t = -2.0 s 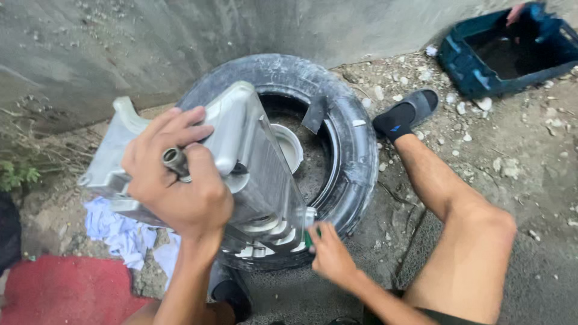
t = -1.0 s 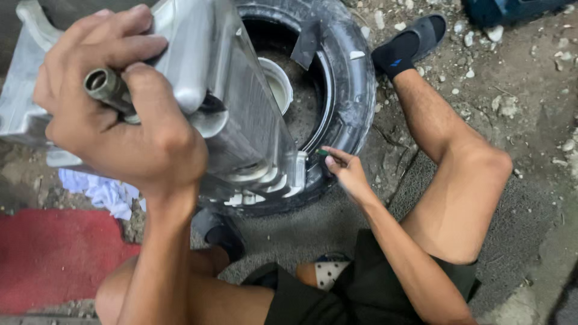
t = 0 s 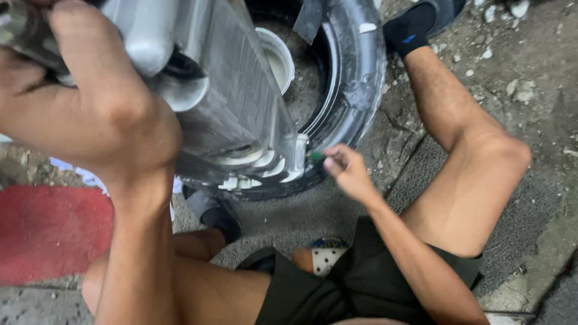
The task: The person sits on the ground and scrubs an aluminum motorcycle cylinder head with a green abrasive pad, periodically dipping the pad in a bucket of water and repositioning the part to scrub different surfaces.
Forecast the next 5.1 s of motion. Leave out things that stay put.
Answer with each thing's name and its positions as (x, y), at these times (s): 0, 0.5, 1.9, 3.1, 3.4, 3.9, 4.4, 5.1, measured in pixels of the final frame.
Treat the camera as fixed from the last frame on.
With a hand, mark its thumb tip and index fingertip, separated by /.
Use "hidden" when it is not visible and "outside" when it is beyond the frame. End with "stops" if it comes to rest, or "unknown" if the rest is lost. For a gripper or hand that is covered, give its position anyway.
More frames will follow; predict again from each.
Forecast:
silver aluminum cylinder head cover: (194, 90) (196, 90) (202, 90) (181, 82) (168, 75) (168, 80) (184, 86) (194, 100)
green scrubbing block with sandpaper: (317, 158) (322, 153) (315, 137) (261, 79) (234, 74) (250, 73) (269, 56) (316, 5)
left hand: (95, 48)/(116, 19) (92, 50)/(113, 25) (87, 48)/(107, 29) (81, 25)/(92, 3) (81, 31)/(101, 2) (117, 40)/(133, 13) (141, 44)/(153, 20) (215, 30)/outside
right hand: (325, 163)/(322, 156) (327, 149)/(327, 145) (308, 139)/(312, 133) (253, 96)/(265, 87) (227, 99)/(247, 83) (244, 111)/(251, 42) (265, 93)/(287, 42) (321, 54)/outside

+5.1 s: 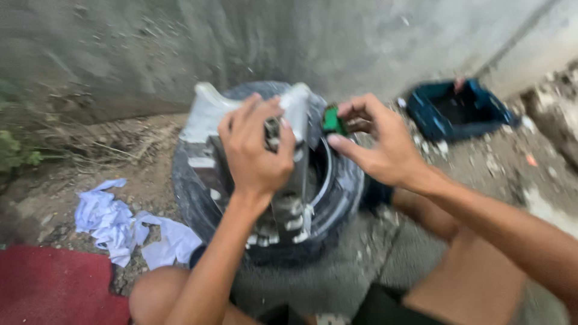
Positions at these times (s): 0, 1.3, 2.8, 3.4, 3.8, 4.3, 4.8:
green scrubbing block with sandpaper: (332, 121) (339, 122) (331, 112) (327, 146) (324, 149) (322, 151) (318, 155)
left hand: (284, 125)/(279, 111) (318, 177)/(286, 141) (290, 190)/(276, 146) (290, 190)/(275, 145) (293, 189)/(273, 145) (292, 191)/(273, 146) (293, 187)/(270, 142)
right hand: (334, 142)/(341, 114) (340, 129)/(341, 111) (332, 122)/(335, 100) (317, 159)/(332, 128) (314, 161)/(329, 138) (316, 166)/(332, 140) (312, 177)/(324, 155)

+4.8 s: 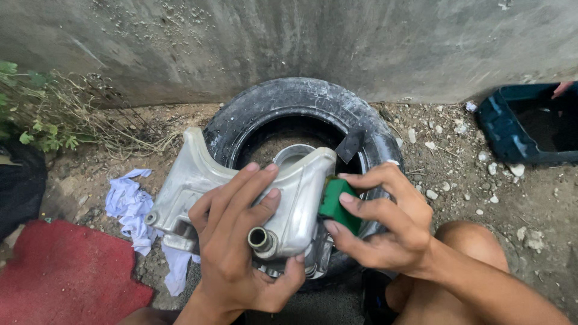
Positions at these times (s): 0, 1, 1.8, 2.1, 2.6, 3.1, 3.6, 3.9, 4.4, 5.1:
silver aluminum cylinder head cover: (248, 209) (248, 205) (255, 200) (257, 197) (262, 198) (266, 195) (268, 193) (268, 192) (270, 192) (275, 191)
green scrubbing block with sandpaper: (340, 205) (337, 191) (344, 220) (346, 220) (351, 217) (356, 213) (370, 203) (379, 207) (366, 236) (399, 198)
left hand: (298, 249)/(274, 191) (289, 243)/(270, 189) (296, 246)/(281, 186) (300, 247)/(285, 187) (305, 245)/(289, 184) (306, 245)/(290, 185) (299, 243)/(296, 170) (304, 245)/(300, 167) (307, 235)/(311, 160) (306, 231)/(313, 167)
right hand: (327, 232)/(346, 209) (321, 218)/(340, 200) (335, 240)/(360, 215) (335, 243)/(363, 217) (341, 239)/(369, 211) (347, 233)/(375, 205) (363, 219)/(387, 195) (370, 228)/(400, 201) (350, 252)/(371, 243) (385, 222)/(419, 197)

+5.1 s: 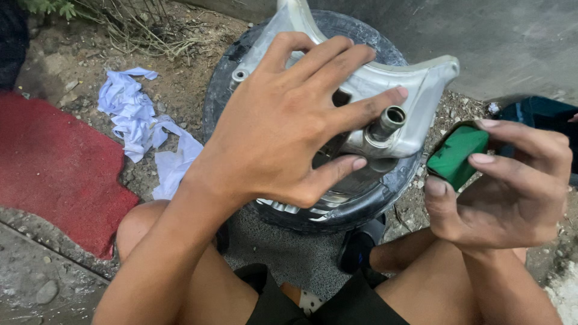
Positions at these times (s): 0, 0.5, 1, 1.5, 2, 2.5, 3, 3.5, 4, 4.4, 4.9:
silver aluminum cylinder head cover: (341, 110) (338, 110) (338, 106) (332, 105) (330, 115) (328, 116) (327, 114) (322, 117) (323, 117) (317, 121) (318, 116)
green scrubbing block with sandpaper: (458, 155) (397, 181) (389, 165) (463, 98) (457, 118) (417, 121) (417, 125) (374, 155) (381, 134) (376, 141) (348, 159)
left hand: (356, 162)/(402, 90) (357, 157)/(398, 93) (356, 138)/(392, 84) (356, 133)/(387, 81) (343, 140)/(376, 88) (337, 140)/(370, 89) (333, 141)/(369, 90) (350, 161)/(371, 84) (363, 120)/(369, 61) (351, 111)/(357, 65) (358, 103)/(360, 63)
right hand: (432, 176)/(482, 158) (375, 202)/(401, 186) (371, 167)/(383, 148) (429, 113)/(465, 94) (474, 115)/(491, 92) (432, 129)/(437, 88) (399, 147)/(436, 99) (363, 169)/(402, 122) (364, 162)/(394, 150) (351, 159)/(374, 152) (324, 163)/(351, 161)

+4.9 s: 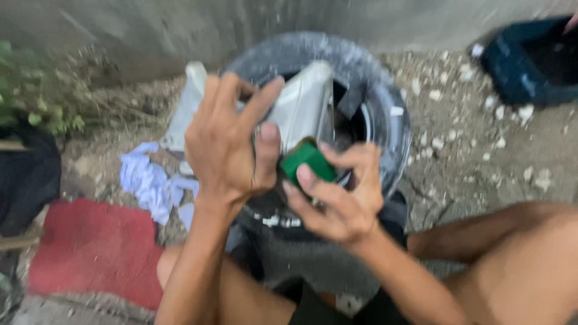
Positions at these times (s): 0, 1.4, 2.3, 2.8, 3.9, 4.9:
silver aluminum cylinder head cover: (260, 140) (260, 140) (259, 142) (263, 147) (264, 144) (207, 149)
green scrubbing block with sandpaper: (306, 163) (310, 166) (314, 149) (359, 88) (331, 111) (351, 162)
left hand: (283, 118)/(281, 82) (278, 117)/(279, 85) (277, 125)/(280, 84) (280, 118)/(284, 78) (281, 116)/(279, 84) (99, 95)/(112, 76)
right hand: (291, 173)/(306, 165) (296, 176)/(308, 167) (299, 160)/(311, 148) (342, 94)/(353, 93) (330, 135)/(343, 130) (355, 154)/(346, 151)

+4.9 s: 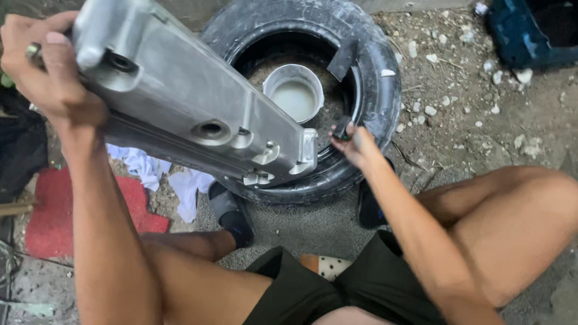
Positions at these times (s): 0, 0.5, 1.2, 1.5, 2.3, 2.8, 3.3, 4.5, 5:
silver aluminum cylinder head cover: (185, 108) (164, 118) (249, 126) (279, 150) (286, 163) stops
green scrubbing block with sandpaper: (342, 129) hidden hidden hidden (392, 140) (407, 27) (417, 83) (421, 90) hidden
small white plastic bucket: (293, 94) (293, 94) (293, 94) (293, 94) (293, 94) (293, 94) (288, 99) (289, 97) (296, 82)
left hand: (64, 47)/(79, 28) outside/(35, 78) (114, 90)/(132, 104) (163, 100)/(164, 104) (187, 126)/(183, 145) (197, 99)/(191, 97) (280, 130)/(276, 129) (261, 101)/(261, 82) (253, 80)/(256, 65)
right hand: (346, 121)/(337, 118) (310, 118)/(295, 109) (370, 90)/(349, 90) (395, 114)/(372, 117) (389, 128)/(395, 138) (405, 41)/(407, 31) (411, 100)/(423, 67) (425, 103)/(422, 83) (403, 62)/(404, 66)

